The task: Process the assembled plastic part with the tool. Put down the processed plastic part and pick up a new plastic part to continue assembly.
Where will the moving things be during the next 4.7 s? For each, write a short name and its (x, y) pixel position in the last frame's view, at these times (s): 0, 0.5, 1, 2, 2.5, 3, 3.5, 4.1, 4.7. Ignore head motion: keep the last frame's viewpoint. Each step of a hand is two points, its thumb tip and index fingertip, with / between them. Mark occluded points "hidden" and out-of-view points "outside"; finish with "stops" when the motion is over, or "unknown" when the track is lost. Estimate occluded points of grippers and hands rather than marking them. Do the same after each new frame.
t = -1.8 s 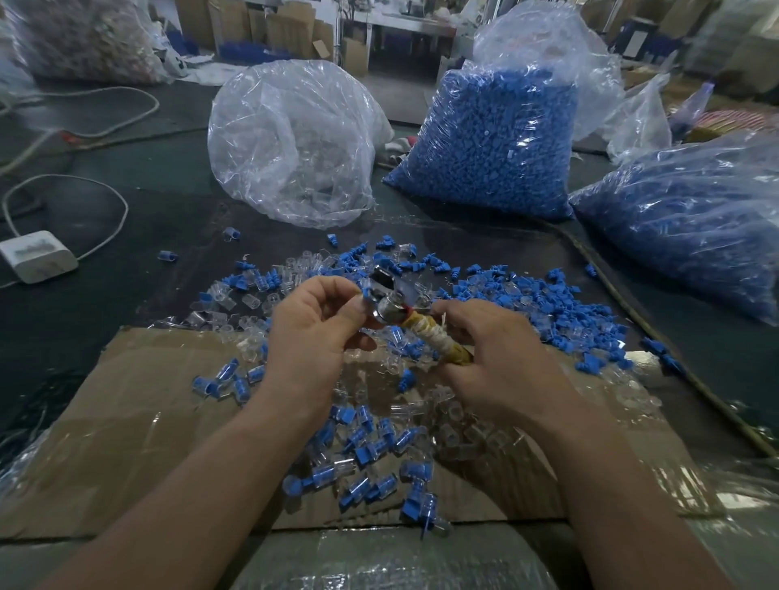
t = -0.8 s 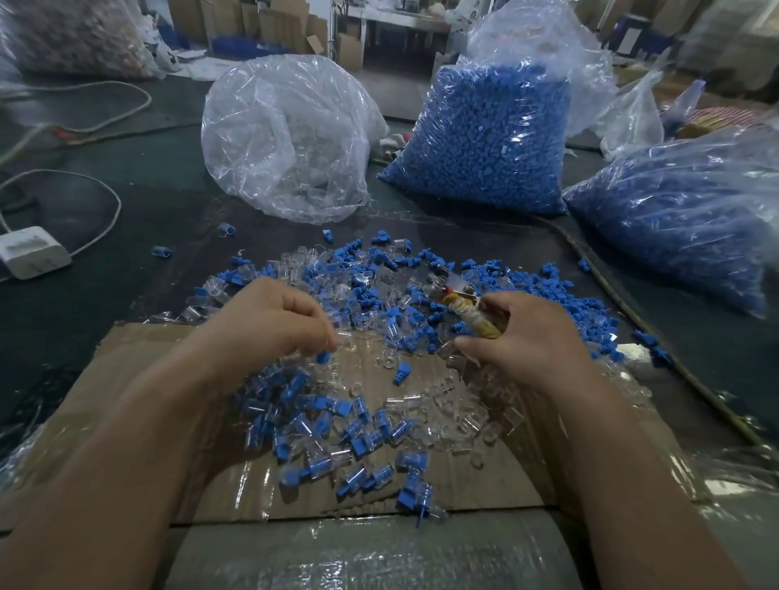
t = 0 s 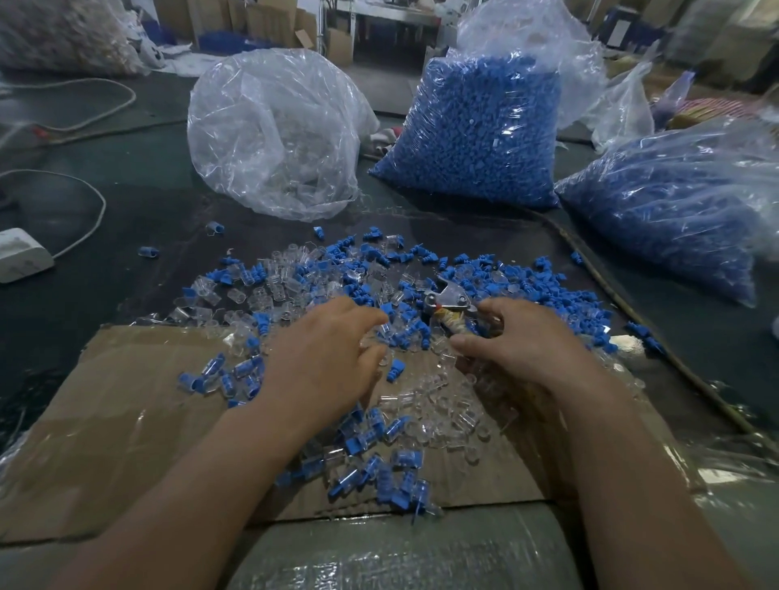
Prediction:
pliers with red and yellow taped handles: (463, 316) (507, 327) stops
clear plastic cap: hidden (369, 341) (372, 319) (370, 311) (367, 310) (374, 314) stops
blue plastic insert: hidden (398, 357) (393, 311) (391, 307) (381, 312) (383, 321) (388, 318) (388, 318) (382, 319)
left hand: (392, 334)/(392, 301) (360, 323)/(374, 319) (371, 326)/(373, 325) (369, 306)/(373, 305) (369, 309)/(363, 289) (375, 310)/(377, 307) (384, 327)/(385, 311) (383, 326)/(385, 316) (381, 328)/(378, 315)
right hand: (443, 336)/(471, 298) (370, 357)/(386, 350) (395, 314)/(395, 311) (396, 308)/(398, 309) (385, 313)/(387, 312) (387, 322)/(389, 325) (390, 321)/(399, 326) (373, 325)/(385, 339) (378, 328)/(369, 291)

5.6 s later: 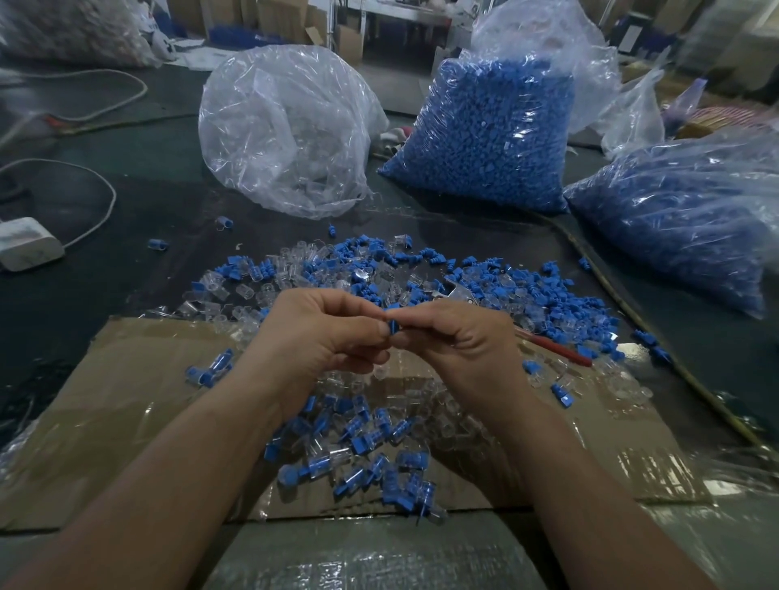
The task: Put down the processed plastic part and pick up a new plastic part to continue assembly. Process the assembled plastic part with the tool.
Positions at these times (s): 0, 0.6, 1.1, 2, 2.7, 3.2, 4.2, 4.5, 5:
pliers with red and yellow taped handles: (521, 335) (521, 335) (476, 337) (465, 328) (473, 296) (434, 317) (435, 318) (481, 294) (478, 323)
clear plastic cap: (386, 326) (388, 328) (388, 329) (388, 327) (380, 306) (373, 296) (376, 296) (410, 365) (459, 491)
blue plastic insert: (393, 326) (394, 329) (393, 328) (393, 325) (383, 298) (375, 289) (378, 288) (417, 368) (459, 501)
left hand: (391, 339)/(393, 332) (390, 339)/(389, 336) (388, 334)/(388, 333) (390, 330)/(388, 331) (380, 310)/(380, 305) (381, 300)/(377, 294) (376, 296)/(375, 294) (417, 366)/(420, 362) (449, 389)/(440, 400)
right hand: (391, 333)/(389, 291) (394, 331)/(388, 294) (450, 291)/(450, 286) (454, 357)/(474, 303) (478, 325)/(465, 284) (442, 341)/(424, 296) (438, 344)/(427, 325) (449, 313)/(473, 300) (454, 343)/(486, 323)

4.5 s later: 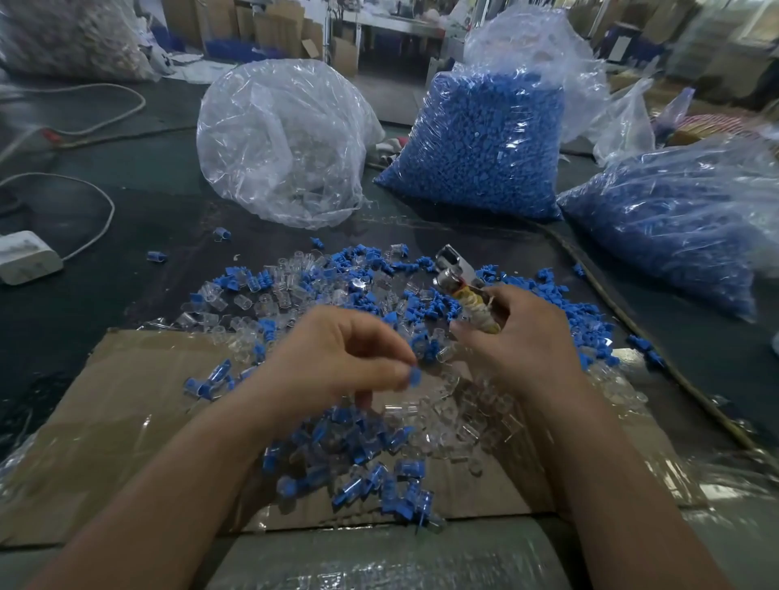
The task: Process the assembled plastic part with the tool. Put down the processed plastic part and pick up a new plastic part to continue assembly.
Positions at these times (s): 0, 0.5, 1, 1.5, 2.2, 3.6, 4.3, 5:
pliers with red and yellow taped handles: (475, 304) (473, 331) (471, 325) (521, 351) stops
clear plastic cap: (407, 375) (458, 500) stops
blue plastic insert: (414, 377) (458, 510) stops
clear plastic cap: hidden (437, 391) (373, 319) (366, 313) (393, 327) (382, 328) (380, 327) (388, 336)
blue plastic insert: hidden hidden hidden hidden (399, 315) (390, 323) (386, 322) (395, 336)
left hand: (414, 376)/(417, 371) (445, 398)/(437, 408) (377, 312)/(370, 334) (371, 303)/(367, 326) (406, 334)/(398, 321) (383, 333)/(383, 325) (380, 326)/(380, 325) (389, 341)/(388, 335)
right hand: (445, 321)/(469, 308) (451, 350)/(482, 331) (444, 331)/(482, 305) (368, 349)/(360, 312) (378, 333)/(382, 293) (383, 335)/(385, 325) (381, 338)/(374, 300) (386, 345)/(391, 302)

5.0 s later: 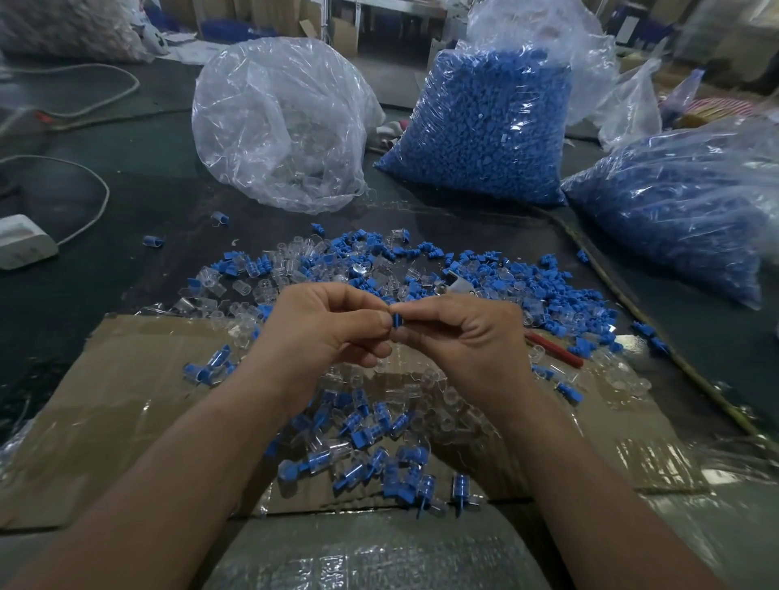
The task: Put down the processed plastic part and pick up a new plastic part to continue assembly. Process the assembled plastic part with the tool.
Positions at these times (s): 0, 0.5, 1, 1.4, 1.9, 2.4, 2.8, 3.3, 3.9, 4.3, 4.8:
pliers with red and yellow taped handles: (529, 336) (529, 336) (529, 336) (529, 336) (472, 322) (488, 289) (455, 289) (426, 309) (425, 312) (426, 313) (480, 300)
clear plastic cap: (389, 320) (389, 323) (389, 321) (382, 321) (384, 319) (384, 311) (369, 294) (361, 284) (360, 282) (359, 283) (423, 398)
blue plastic insert: (397, 320) (396, 323) (396, 321) (387, 318) (389, 314) (389, 306) (374, 287) (362, 277) (359, 273) (360, 275) (425, 407)
left hand: (390, 326)/(390, 319) (391, 332)/(390, 327) (389, 328)/(390, 325) (383, 317)/(381, 315) (385, 317)/(382, 316) (386, 313)/(381, 310) (371, 297)/(371, 292) (363, 285)/(360, 277) (362, 285)/(363, 280) (357, 284)/(357, 279) (433, 395)/(434, 392)
right hand: (388, 330)/(393, 286) (389, 334)/(391, 291) (386, 333)/(384, 293) (489, 308)/(502, 280) (467, 353)/(486, 323) (488, 319)/(497, 280) (470, 319)/(453, 274) (439, 336)/(423, 282) (434, 340)/(420, 315) (430, 342)/(420, 310) (457, 325)/(486, 297)

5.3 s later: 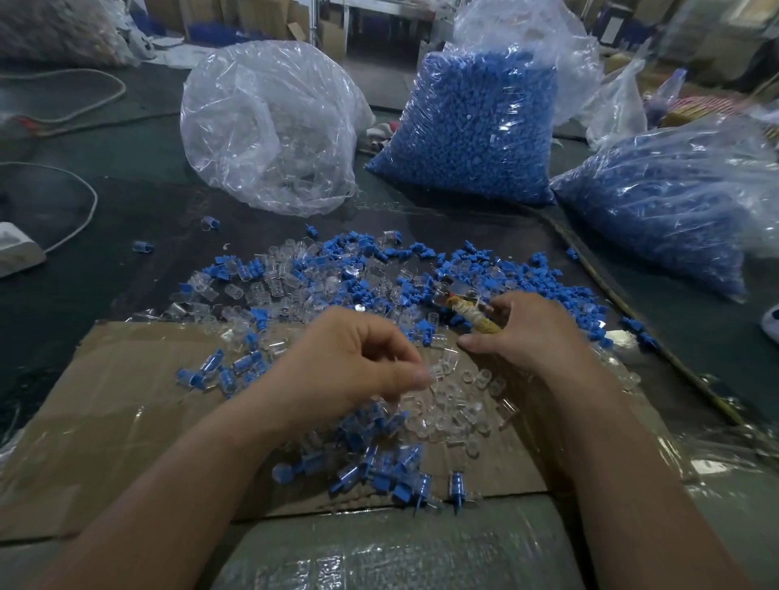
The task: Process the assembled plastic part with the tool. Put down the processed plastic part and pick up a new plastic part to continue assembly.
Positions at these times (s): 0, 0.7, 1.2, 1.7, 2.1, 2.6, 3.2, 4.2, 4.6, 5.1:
pliers with red and yellow taped handles: (475, 316) (523, 339) stops
clear plastic cap: (430, 376) (389, 322) (390, 323) (382, 315) (372, 309) (367, 301) (386, 307) (387, 311) (382, 311) (386, 316)
blue plastic insert: hidden hidden (407, 332) (406, 312) (383, 325) (386, 318) (402, 307) (397, 310) stops
left hand: (431, 381)/(427, 382) (393, 324)/(386, 328) (395, 325)/(387, 330) (383, 318)/(384, 308) (375, 313)/(385, 297) (364, 303)/(372, 292) (378, 316)/(388, 302) (378, 318)/(388, 305) (379, 314)/(392, 303) (390, 318)/(387, 306)
right hand: (451, 335)/(486, 295) (390, 336)/(383, 308) (399, 334)/(386, 319) (396, 319)/(393, 303) (373, 337)/(371, 319) (378, 330)/(376, 310) (386, 335)/(403, 306) (396, 320)/(398, 298) (388, 331)/(384, 299) (388, 329)/(380, 302)

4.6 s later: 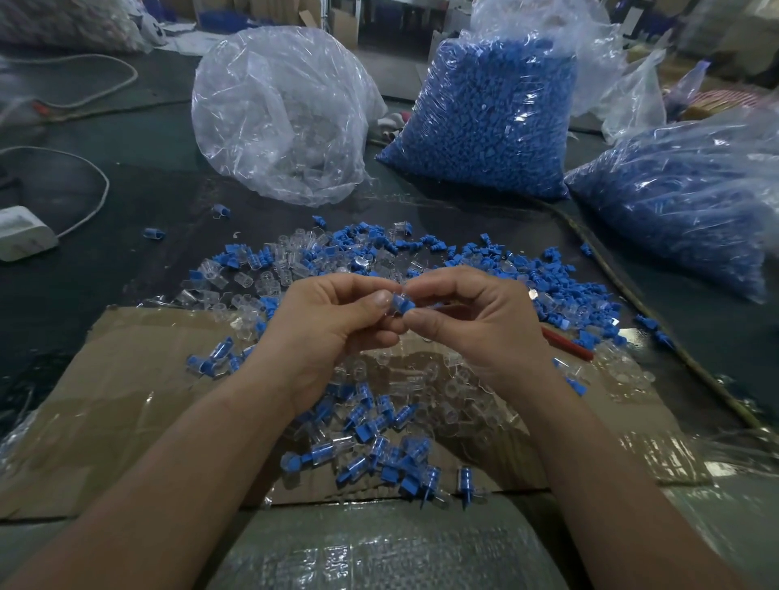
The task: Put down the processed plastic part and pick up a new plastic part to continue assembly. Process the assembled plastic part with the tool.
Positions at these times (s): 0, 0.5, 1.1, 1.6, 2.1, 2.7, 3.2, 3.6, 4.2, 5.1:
pliers with red and yellow taped handles: (548, 335) (548, 335) (548, 335) (548, 335) (548, 335) (548, 335) (480, 321) (500, 273) (438, 295) (429, 310)
clear plastic cap: (393, 302) (398, 307) (395, 314) (395, 318) (396, 320) (395, 316) (395, 315) (390, 304) (365, 278) (364, 278)
blue plastic insert: (403, 304) (406, 306) (402, 314) (403, 317) (403, 320) (400, 313) (401, 311) (395, 299) (367, 270) (365, 269)
left hand: (391, 305)/(404, 294) (401, 309)/(399, 297) (401, 325)/(397, 317) (399, 331)/(405, 320) (402, 334)/(402, 327) (395, 323)/(390, 317) (401, 326)/(395, 318) (392, 311)/(389, 306) (369, 279)/(366, 273) (364, 280)/(369, 278)
right hand: (400, 322)/(397, 289) (399, 320)/(392, 292) (395, 326)/(389, 284) (394, 330)/(395, 286) (396, 332)/(394, 288) (490, 291)/(506, 277) (471, 348)/(496, 325) (503, 313)/(497, 277) (455, 327)/(437, 279) (440, 334)/(431, 318)

